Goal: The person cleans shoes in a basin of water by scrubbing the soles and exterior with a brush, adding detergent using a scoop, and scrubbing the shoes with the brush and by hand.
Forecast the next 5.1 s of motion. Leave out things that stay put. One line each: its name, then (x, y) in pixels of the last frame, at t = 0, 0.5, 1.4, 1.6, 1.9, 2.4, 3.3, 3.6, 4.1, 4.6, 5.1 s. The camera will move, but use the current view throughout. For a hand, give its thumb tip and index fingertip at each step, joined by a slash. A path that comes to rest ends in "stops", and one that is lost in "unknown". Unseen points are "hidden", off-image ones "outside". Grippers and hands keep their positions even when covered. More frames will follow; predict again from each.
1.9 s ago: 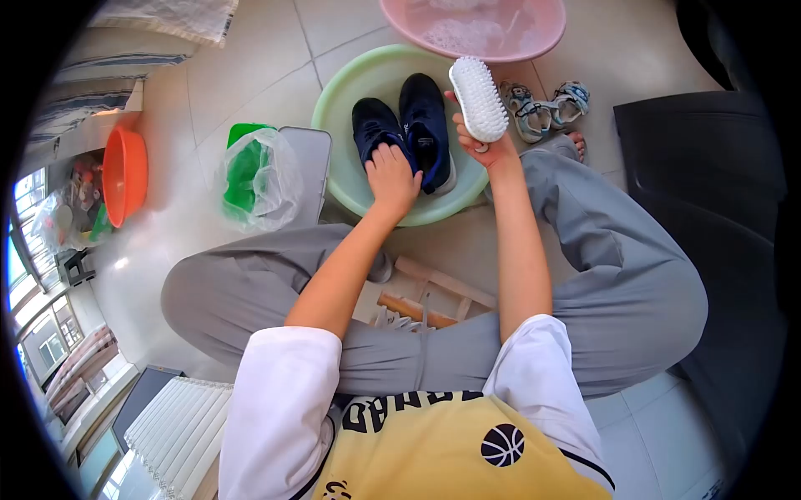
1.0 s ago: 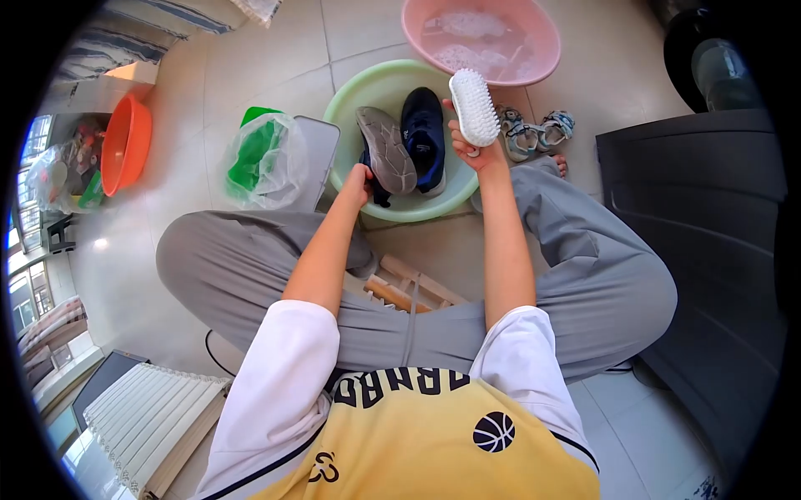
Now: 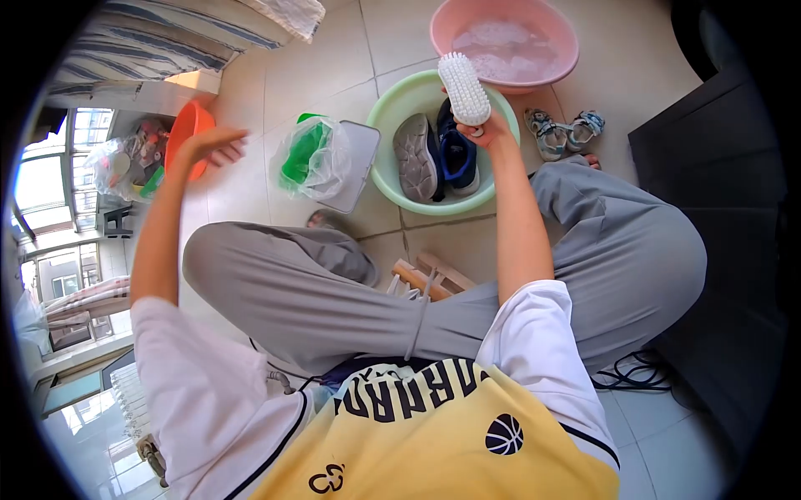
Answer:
white scrub brush with blue handle: (463, 89) (451, 104) (454, 89) (453, 96) (463, 104) (469, 106) (484, 119) (475, 121) (460, 126) (437, 128) (441, 156)
navy sneaker with gray sole: (418, 157) (418, 157) (418, 157) (414, 157) (415, 158) (422, 147) (458, 155) (458, 154) (465, 157) stops
left hand: (245, 135)/(240, 148) (269, 235)/(281, 238) (374, 117)/(368, 139) (404, 143)/(381, 151) (420, 156)/(390, 162) (406, 133)/(411, 135) (433, 129)/(446, 133) (433, 126)/(446, 129) (437, 130)/(452, 133) (429, 131)/(449, 134) (430, 128)/(449, 133)
right hand: (465, 93)/(450, 92) (451, 113)/(431, 111) (452, 90)/(430, 92) (451, 98)/(430, 99) (458, 106)/(436, 104) (466, 104)/(443, 108) (489, 119)/(478, 118) (477, 118)/(477, 118) (462, 118)/(473, 104) (434, 115)/(446, 100) (438, 142)/(450, 127)

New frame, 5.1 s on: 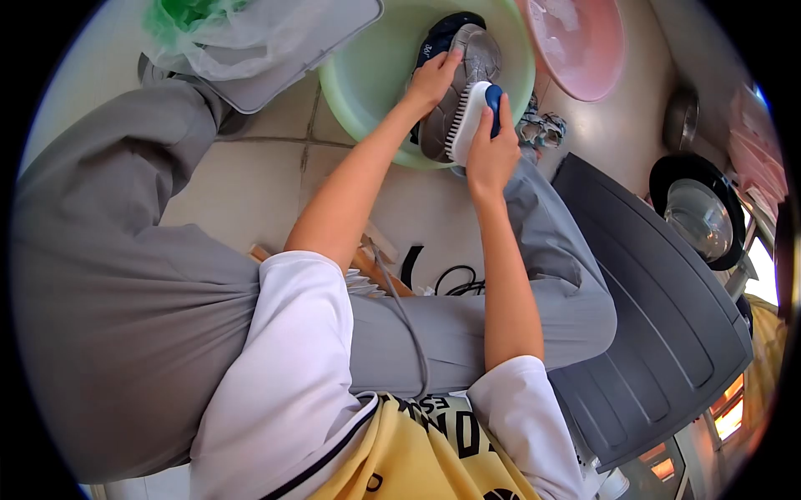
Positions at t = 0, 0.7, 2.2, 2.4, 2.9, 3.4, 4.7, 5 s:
white scrub brush with blue handle: (473, 120) (472, 93) (481, 49) (480, 68) (475, 67) (469, 122) (460, 91) (466, 42)
left hand: (456, 51)/(459, 65) (446, 47)/(450, 61) (451, 50)/(445, 69) (446, 49)/(442, 67) (449, 52)/(443, 68) (443, 49)/(442, 64) (436, 45)/(441, 59) (438, 43)/(441, 64)
right hand: (491, 109)/(507, 96) (489, 75)/(499, 67) (491, 29)/(495, 23) (492, 55)/(497, 44) (489, 50)/(496, 41) (480, 112)/(484, 94) (457, 66)/(481, 91) (461, 17)/(490, 37)

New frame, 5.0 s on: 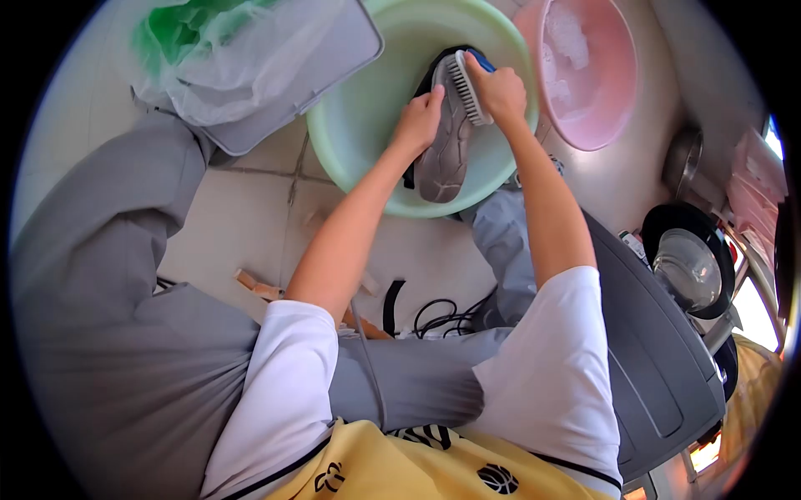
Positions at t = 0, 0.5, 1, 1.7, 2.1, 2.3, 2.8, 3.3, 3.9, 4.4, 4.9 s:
white scrub brush with blue handle: (469, 85) (477, 97) (462, 110) (450, 183) (479, 92) (480, 88) (454, 180) (480, 89) (445, 186) (470, 93) (439, 206)
right hand: (467, 57)/(496, 79) (471, 72)/(494, 86) (460, 80)/(485, 101) (441, 164)/(466, 178) (477, 64)/(501, 90) (479, 58)/(503, 81) (463, 151)/(476, 177) (483, 59)/(502, 83) (450, 163)/(464, 184) (471, 61)/(490, 85) (442, 188)/(456, 205)

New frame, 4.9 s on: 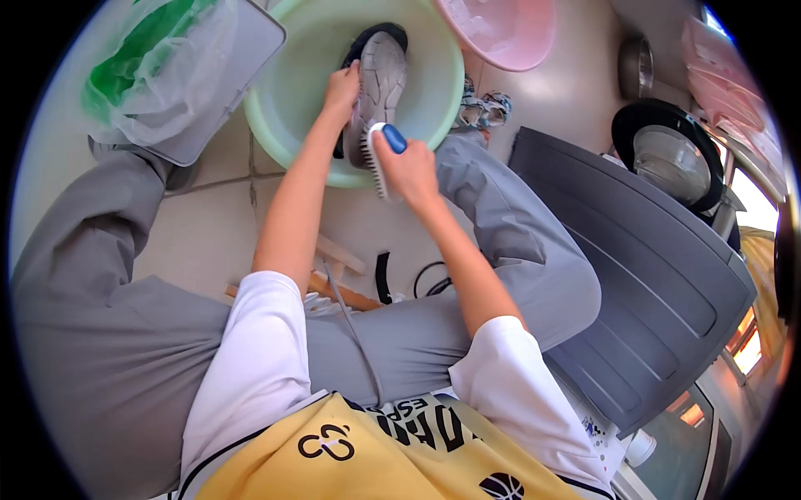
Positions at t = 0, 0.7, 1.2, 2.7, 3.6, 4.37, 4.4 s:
white scrub brush with blue handle: (382, 156) (386, 51) (376, 144) (400, 64) (387, 119) (392, 56) (391, 56)
navy sneaker with gray sole: (374, 96) (369, 100) (374, 99) (370, 102) (347, 113) stops
left hand: (355, 61)/(362, 75) (349, 58)/(358, 83) (355, 58)/(364, 84) (359, 59)/(359, 85) (369, 81)/(349, 61) (369, 52)/(357, 46) (368, 52)/(357, 46)
right hand: (376, 136)/(400, 153) (372, 26)/(404, 40) (360, 137)/(388, 146) (402, 34)/(425, 56) (386, 104)/(403, 118) (394, 33)/(408, 56) (393, 32)/(408, 55)

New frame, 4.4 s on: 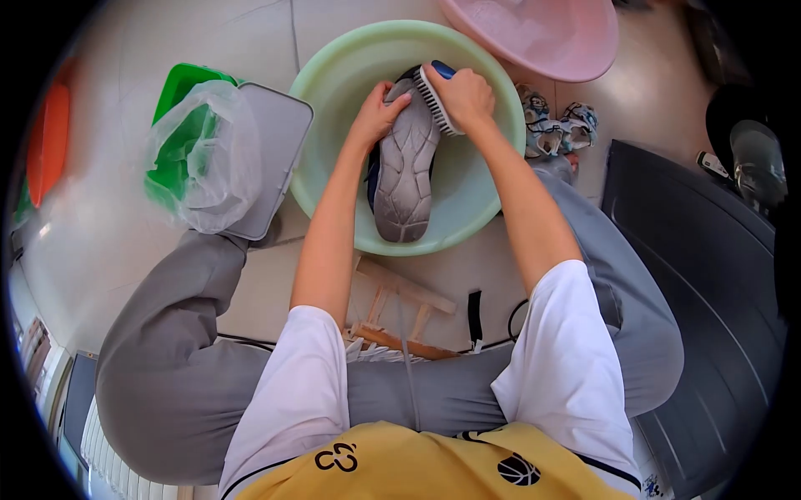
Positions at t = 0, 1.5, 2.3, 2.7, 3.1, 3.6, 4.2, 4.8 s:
white scrub brush with blue handle: (437, 96) (441, 98) (414, 196) (412, 176) (409, 224) (407, 217) (417, 136) (410, 243)
left hand: (411, 97)/(401, 91) (398, 90)/(392, 83) (373, 114)/(381, 126) (379, 134)/(375, 145) (391, 128)/(389, 145) stops
right hand: (427, 71)/(457, 89) (430, 72)/(462, 92) (401, 181)/(440, 188) (398, 154)/(435, 162) (397, 206)/(431, 216) (388, 204)/(428, 208) (396, 108)/(439, 116) (393, 239)/(431, 239)

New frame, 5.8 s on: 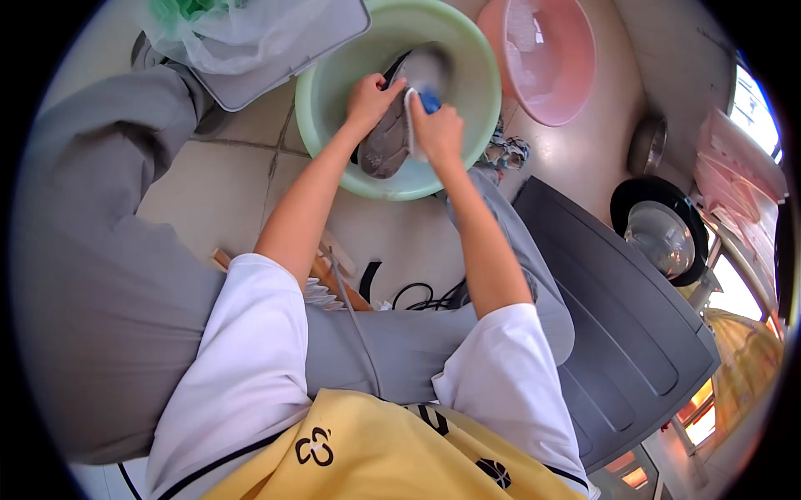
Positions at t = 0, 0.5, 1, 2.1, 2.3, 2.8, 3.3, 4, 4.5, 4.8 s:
white scrub brush with blue handle: (417, 121) (390, 162) (432, 82) (455, 164) (462, 155) (464, 98) (437, 86) (439, 91) (439, 84) (447, 86)
navy sneaker with gray sole: (399, 112) (400, 110) (399, 105) (419, 104) (419, 74) (399, 51) (386, 31) stops
left hand: (405, 81)/(380, 93) (407, 81)/(382, 90) (407, 72)/(384, 82) (439, 78)/(424, 72) (422, 55)/(413, 40) (387, 55)/(394, 44) (399, 45)/(379, 26) (397, 39)/(380, 21) (401, 41)/(384, 22) (402, 42)/(387, 25)
right hand: (412, 96)/(435, 117) (388, 141)/(405, 165) (431, 51)/(455, 73) (479, 147)/(463, 162) (490, 141)/(466, 157) (489, 82)/(474, 101) (461, 67)/(446, 91) (454, 73)/(443, 95) (447, 67)/(439, 87) (461, 69)/(452, 90)

